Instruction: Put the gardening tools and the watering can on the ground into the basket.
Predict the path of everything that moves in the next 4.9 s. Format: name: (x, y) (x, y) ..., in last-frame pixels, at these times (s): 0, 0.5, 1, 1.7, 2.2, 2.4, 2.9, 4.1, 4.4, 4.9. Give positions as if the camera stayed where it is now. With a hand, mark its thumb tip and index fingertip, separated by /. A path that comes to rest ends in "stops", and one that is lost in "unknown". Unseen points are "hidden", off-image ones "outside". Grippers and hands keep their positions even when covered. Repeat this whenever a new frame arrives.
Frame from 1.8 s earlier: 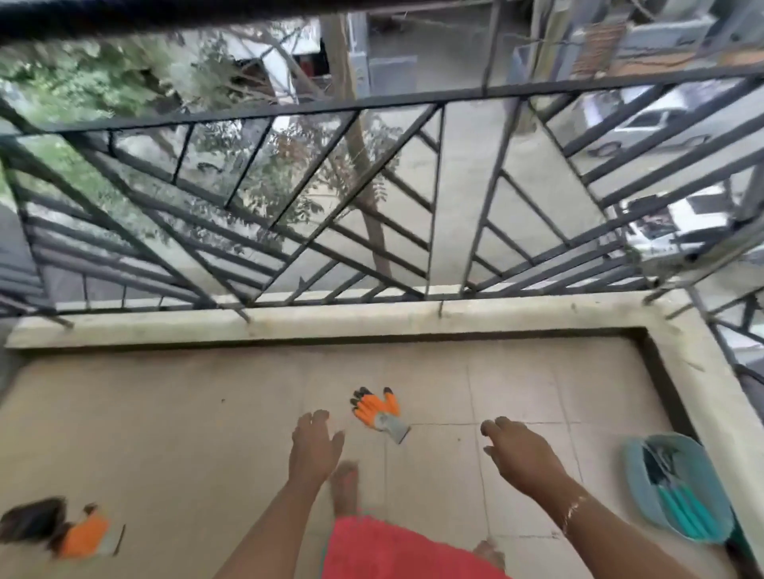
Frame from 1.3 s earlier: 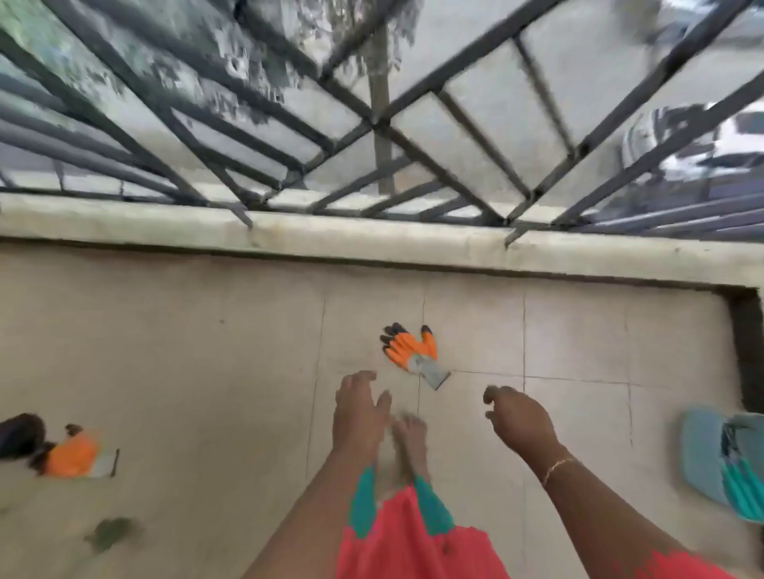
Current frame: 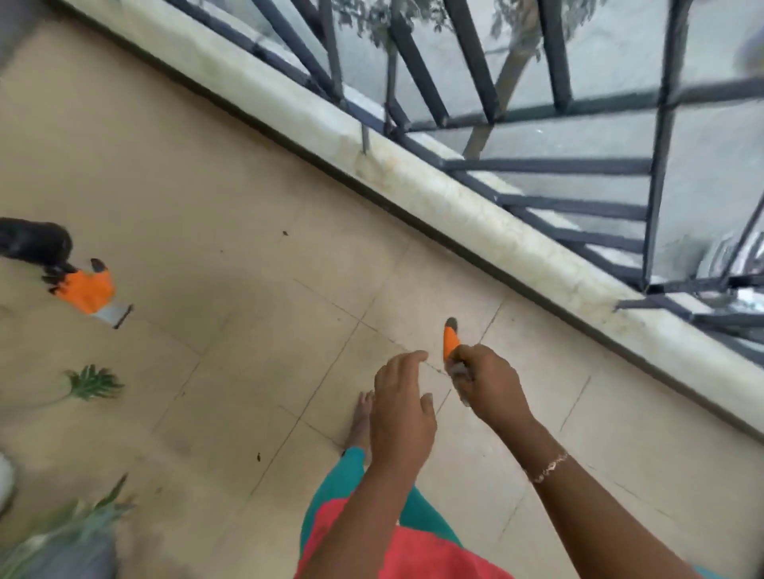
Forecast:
orange and grey gardening glove: (452, 347) (60, 347) outside outside outside outside outside hidden hidden hidden
orange and grey gardening glove: (88, 293) (88, 293) (88, 293) (81, 292) (133, 282) (129, 280) (47, 291) hidden hidden hidden
left hand: (425, 389)/(426, 345) (115, 354)/(74, 324) outside outside outside outside outside unknown
right hand: (459, 371)/(451, 366) (137, 355)/(47, 352) outside (57, 321)/(55, 321) (122, 309)/(114, 314) (123, 305)/(110, 311) outside unknown

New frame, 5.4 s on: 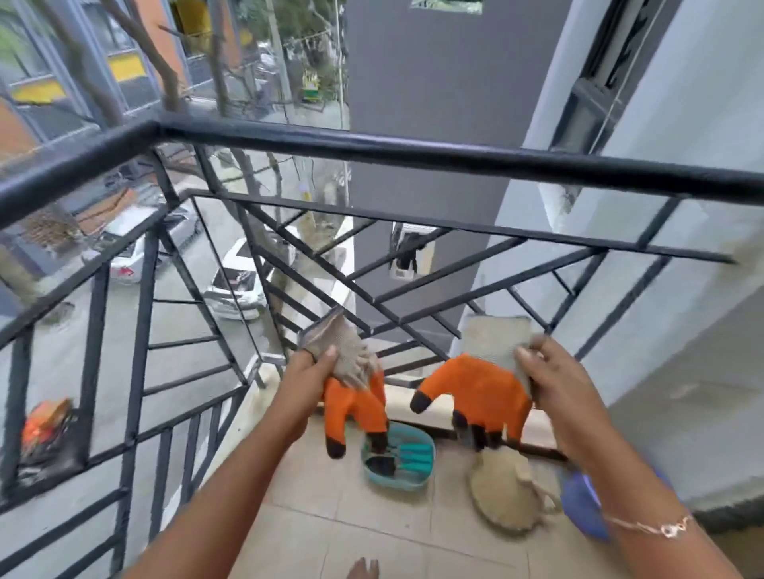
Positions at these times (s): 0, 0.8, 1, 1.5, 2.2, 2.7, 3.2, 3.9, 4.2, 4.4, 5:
orange and grey gardening glove: (351, 381) (375, 285) (393, 266) (396, 273) (357, 233) (364, 250) (360, 252) (350, 240) (347, 241) (354, 251) hidden
orange and grey gardening glove: (483, 381) (441, 247) (420, 246) (430, 264) (400, 241) (393, 244) (397, 241) (395, 222) (402, 222) (402, 227) (394, 234)
left hand: (335, 348)/(353, 349) (378, 243)/(384, 238) (389, 230)/(405, 209) (395, 230)/(401, 237) (372, 196)/(378, 207) (394, 185)/(404, 201) (390, 165)/(414, 189) (406, 161)/(408, 175) (405, 157)/(403, 176) (401, 154)/(411, 167) (374, 175)/(386, 176)
right hand: (515, 349)/(506, 351) (452, 220)/(446, 216) (420, 218)/(409, 202) (433, 236)/(417, 230) (420, 199)/(399, 189) (402, 190)/(392, 189) (416, 185)/(408, 186) (406, 224)/(411, 211) (412, 235)/(417, 214) (412, 241)/(419, 217) (425, 249)/(422, 239)

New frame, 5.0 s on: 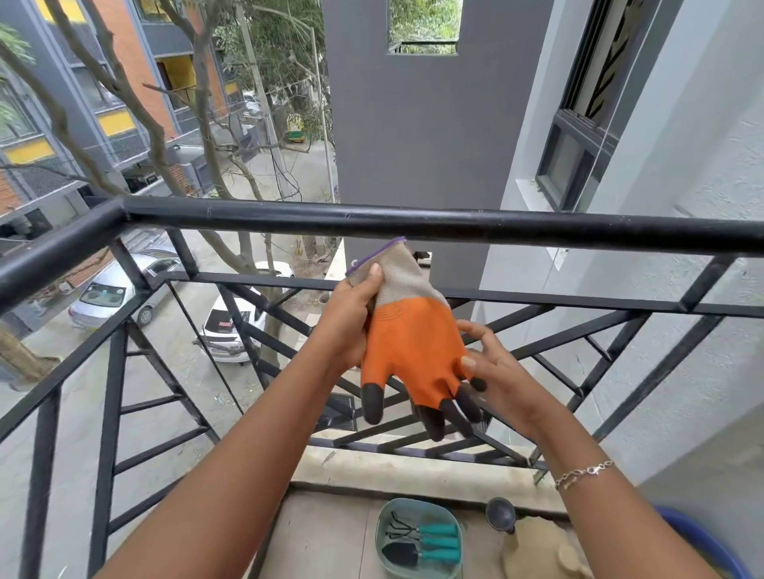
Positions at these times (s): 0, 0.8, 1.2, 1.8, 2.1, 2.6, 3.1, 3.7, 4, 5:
orange and grey gardening glove: (412, 334) (426, 471) (424, 524) (420, 522) (420, 522) (420, 522) hidden hidden hidden hidden
left hand: (383, 266)/(397, 268) (378, 458)/(379, 449) (391, 516)/(388, 515) (385, 548)/(374, 540) (402, 524)/(390, 518) outside outside unknown
right hand: (456, 357)/(445, 333) (470, 472)/(471, 455) (451, 532)/(457, 524) (455, 539)/(465, 530) (499, 557)/(508, 538) outside unknown

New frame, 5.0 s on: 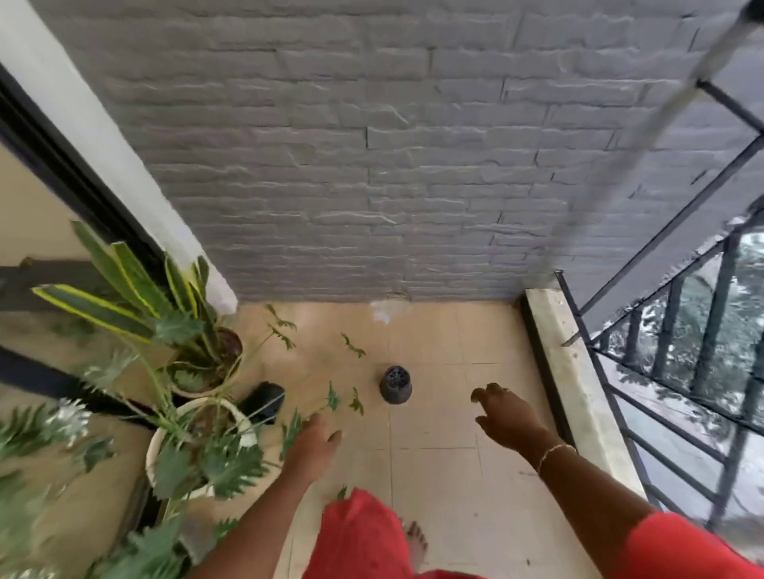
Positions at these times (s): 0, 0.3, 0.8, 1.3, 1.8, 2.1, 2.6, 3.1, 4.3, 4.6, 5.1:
small black plastic pot: (395, 384) (395, 384) (395, 384) (397, 379) (422, 329) (438, 273) (515, 223) (736, 478) hidden hidden hidden
left hand: (339, 435)/(325, 430) (350, 339)/(348, 356) (379, 329)/(378, 347) (387, 351)/(387, 370) (422, 305)/(418, 317) (430, 265)/(426, 275) (484, 240)/(495, 202) (700, 439)/(702, 427) unknown
right hand: (477, 413)/(473, 392) (458, 350)/(462, 347) (425, 338)/(425, 341) (415, 355)/(409, 370) (442, 302)/(436, 314) (450, 265)/(457, 260) (555, 215)/(545, 222) outside unknown

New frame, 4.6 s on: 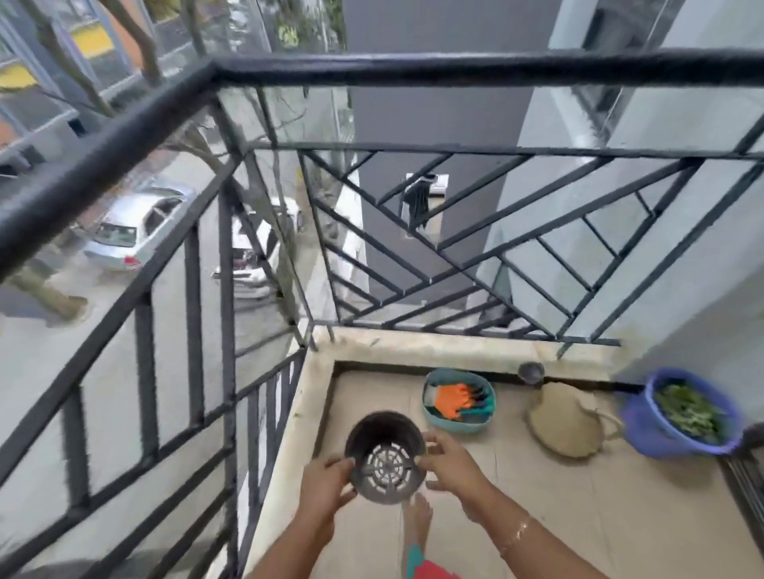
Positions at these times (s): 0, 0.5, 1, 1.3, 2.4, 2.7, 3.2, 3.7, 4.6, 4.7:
small black plastic pot: (387, 457) (390, 365) (397, 380) (398, 384) (398, 384) (398, 384) hidden hidden hidden hidden
left hand: (355, 466)/(357, 462) (371, 361)/(375, 363) (387, 373)/(388, 375) (385, 371)/(375, 370) (363, 516)/(310, 505) outside unknown
right hand: (414, 459)/(412, 443) (412, 372)/(407, 363) (410, 389)/(408, 387) (417, 380)/(414, 379) (422, 454)/(399, 422) outside outside unknown

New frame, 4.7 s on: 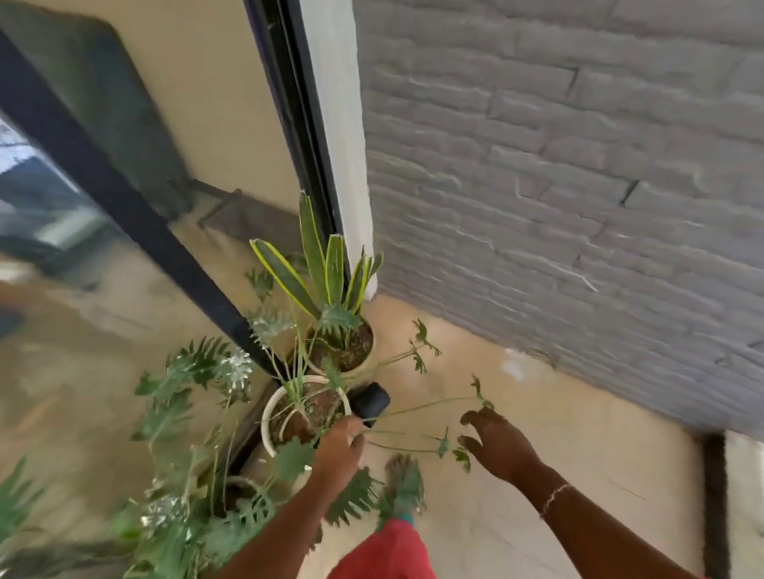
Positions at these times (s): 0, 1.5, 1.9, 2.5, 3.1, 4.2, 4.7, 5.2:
small black plastic pot: (369, 402) (383, 390) (390, 394) (455, 375) (607, 442) hidden hidden hidden
left hand: (361, 433)/(361, 422) (376, 369)/(382, 375) unknown

